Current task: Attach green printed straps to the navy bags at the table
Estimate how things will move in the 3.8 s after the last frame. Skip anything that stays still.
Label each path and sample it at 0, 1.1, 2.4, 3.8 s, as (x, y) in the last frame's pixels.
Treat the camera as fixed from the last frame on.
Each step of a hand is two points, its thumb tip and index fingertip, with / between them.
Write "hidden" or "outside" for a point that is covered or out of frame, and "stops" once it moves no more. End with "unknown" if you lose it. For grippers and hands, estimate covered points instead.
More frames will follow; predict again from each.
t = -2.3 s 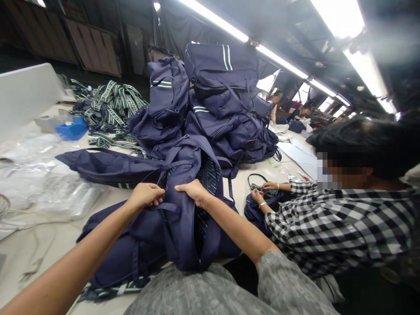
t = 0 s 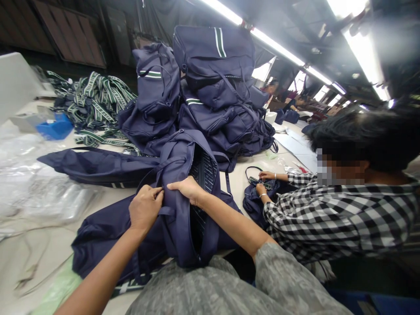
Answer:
right hand: (166, 187)/(169, 184) (167, 188)/(170, 183) (170, 192)/(175, 186) (181, 194)/(181, 183)

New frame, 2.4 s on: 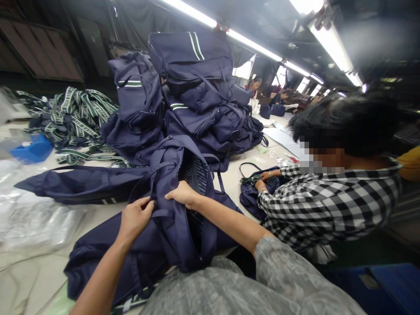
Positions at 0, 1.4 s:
right hand: (162, 199)/(167, 193) (174, 200)/(173, 188)

